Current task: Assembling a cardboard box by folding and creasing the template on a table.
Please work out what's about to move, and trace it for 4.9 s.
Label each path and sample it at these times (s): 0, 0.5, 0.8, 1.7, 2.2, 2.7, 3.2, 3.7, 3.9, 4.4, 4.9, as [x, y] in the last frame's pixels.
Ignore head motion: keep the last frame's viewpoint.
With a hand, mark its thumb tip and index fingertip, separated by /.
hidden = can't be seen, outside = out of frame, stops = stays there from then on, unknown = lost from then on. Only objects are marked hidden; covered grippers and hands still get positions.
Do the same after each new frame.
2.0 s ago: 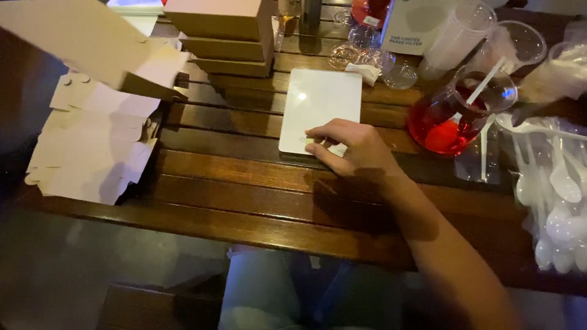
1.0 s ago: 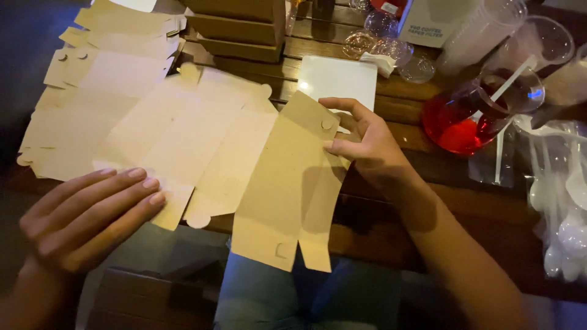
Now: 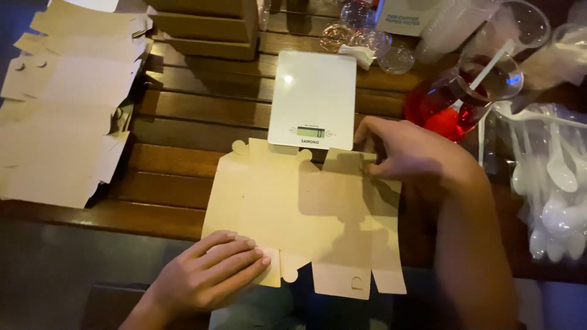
white digital kitchen scale: [314, 99] [314, 99] [314, 99] [314, 99] [314, 99] [314, 99] [314, 99] [308, 97] [308, 95] [298, 67] [295, 47]
folded pink-stained white tissue: [358, 55] [358, 55] [358, 55] [358, 55] [358, 55] [355, 53] [324, 63] [305, 20] stops
left hand: [261, 280]/[268, 263] [268, 173]/[268, 152] [289, 109]/[271, 106] [271, 99]/[278, 96] [271, 99]/[277, 96] [278, 107]/[279, 99] [281, 125]/[281, 103] [276, 106]/[259, 109] [279, 112]/[265, 109] [272, 118]/[258, 76] [268, 92]/[265, 93]
right hand: [366, 174]/[358, 152] [337, 97]/[337, 82] [313, 32]/[336, 20] [367, 49]/[381, 30] [381, 60]/[400, 45] [358, 50]/[347, 41] [322, 48]/[321, 51] [348, 105]/[358, 98] [340, 108]/[349, 98] [331, 84]/[341, 70] [329, 63]/[334, 52]

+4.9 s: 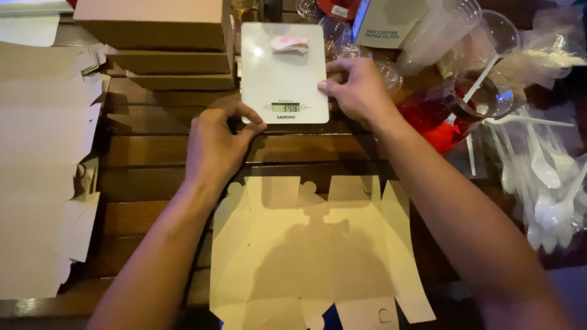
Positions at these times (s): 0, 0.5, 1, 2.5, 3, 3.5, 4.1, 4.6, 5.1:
flat cardboard box template: [314, 253] [314, 253] [314, 253] [314, 250] [309, 238] [305, 221] [310, 215] [302, 222] [303, 219]
left hand: [262, 126]/[260, 127] [248, 117]/[247, 129] [257, 116]/[248, 121] [251, 210]/[239, 183] [239, 199]/[230, 175] [218, 196]/[189, 150] [224, 287]/[226, 275] [307, 244]/[285, 192] [310, 247]/[278, 187]
right hand: [320, 85]/[322, 72] [318, 76]/[322, 61] [329, 77]/[326, 64] [385, 214]/[383, 182] [383, 199]/[380, 169] [390, 174]/[394, 139] [422, 255]/[420, 253] [302, 241]/[292, 193] [330, 234]/[327, 179]

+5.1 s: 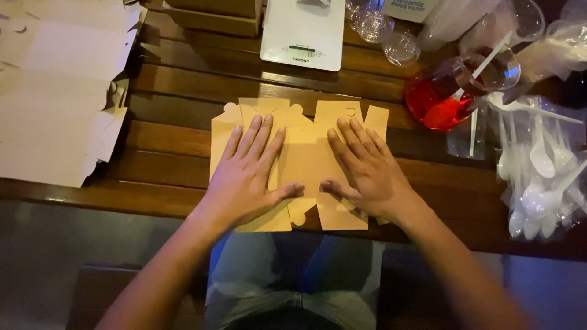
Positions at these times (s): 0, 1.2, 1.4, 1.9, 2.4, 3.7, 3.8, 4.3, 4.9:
left hand: [302, 185]/[283, 130] [261, 167]/[242, 128] [261, 166]/[242, 128] [262, 165]/[241, 125] [265, 167]/[240, 129] [273, 177]/[246, 125] [272, 177]/[246, 125] [276, 183]/[246, 125] [276, 183]/[246, 125]
right hand: [323, 182]/[329, 132] [298, 154]/[296, 129] [254, 146]/[232, 120] [245, 144]/[234, 110] [248, 144]/[227, 121] [272, 172]/[265, 129] [273, 173]/[266, 128] [311, 174]/[317, 125] [332, 158]/[356, 108]

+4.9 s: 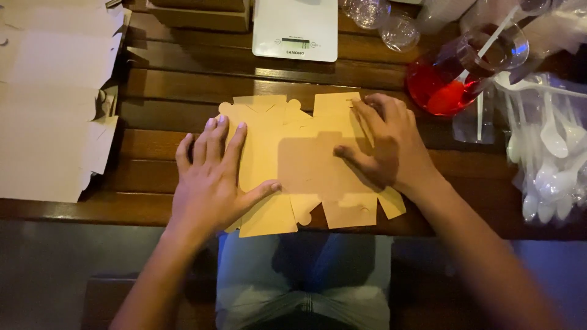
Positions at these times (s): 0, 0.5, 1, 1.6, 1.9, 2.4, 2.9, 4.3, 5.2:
flat cardboard box template: [303, 165] [305, 164] [301, 164] [302, 164] [303, 164] [304, 164] [304, 161] [296, 157] [299, 152]
left hand: [277, 185]/[241, 127] [323, 139]/[325, 106] [325, 126]/[343, 97] [336, 123]/[341, 106] [338, 123]/[344, 107] [339, 128]/[346, 106] [322, 199]/[307, 140] [283, 202]/[254, 145] [318, 251]/[299, 186]
right hand: [333, 154]/[354, 101] [336, 147]/[351, 102] [335, 147]/[350, 106] [336, 148]/[354, 102] [335, 147]/[353, 101] [334, 146]/[365, 90] [336, 147]/[353, 103] [334, 177]/[329, 126] [334, 173]/[332, 125]

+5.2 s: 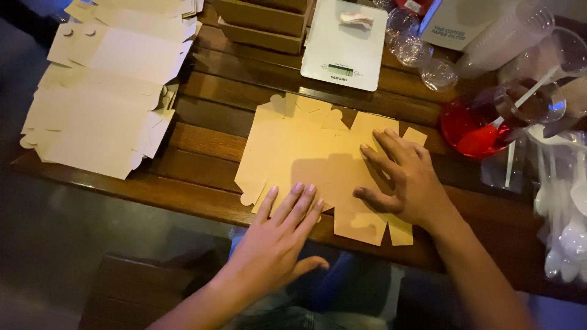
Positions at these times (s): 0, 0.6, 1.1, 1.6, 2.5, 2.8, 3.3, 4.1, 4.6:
left hand: [332, 265]/[324, 200] [368, 292]/[377, 221] [390, 300]/[411, 246] [316, 217]/[303, 168] [276, 154]/[278, 120] [277, 153]/[281, 121] [289, 145]/[286, 113] [354, 190]/[354, 141] [358, 191]/[341, 128]
right hand: [358, 194]/[362, 149] [358, 191]/[361, 147] [365, 179]/[362, 148] [354, 201]/[360, 145] [352, 199]/[358, 149] [352, 199]/[358, 149] [354, 199]/[359, 149] [352, 198]/[354, 146] [358, 192]/[375, 136]

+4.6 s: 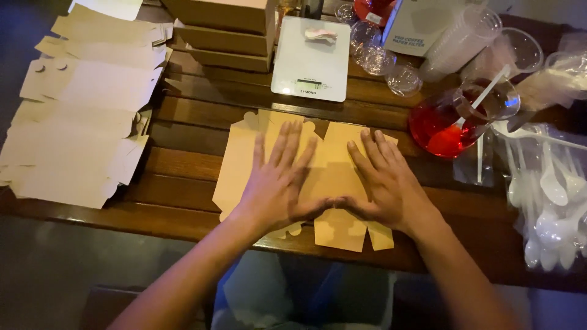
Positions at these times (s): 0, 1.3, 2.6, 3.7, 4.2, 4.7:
flat cardboard box template: [307, 181] [307, 181] [311, 206] [319, 196] [314, 201] [311, 195]
left hand: [334, 200]/[314, 140] [341, 262]/[339, 193] [318, 257]/[342, 239] [295, 150]/[289, 155] [274, 153]/[265, 114] [295, 131]/[315, 109]
right hand: [338, 201]/[350, 144] [340, 199]/[351, 143] [452, 181]/[418, 135] [422, 142]/[394, 123] [370, 155]/[377, 132] [354, 135]/[345, 113]

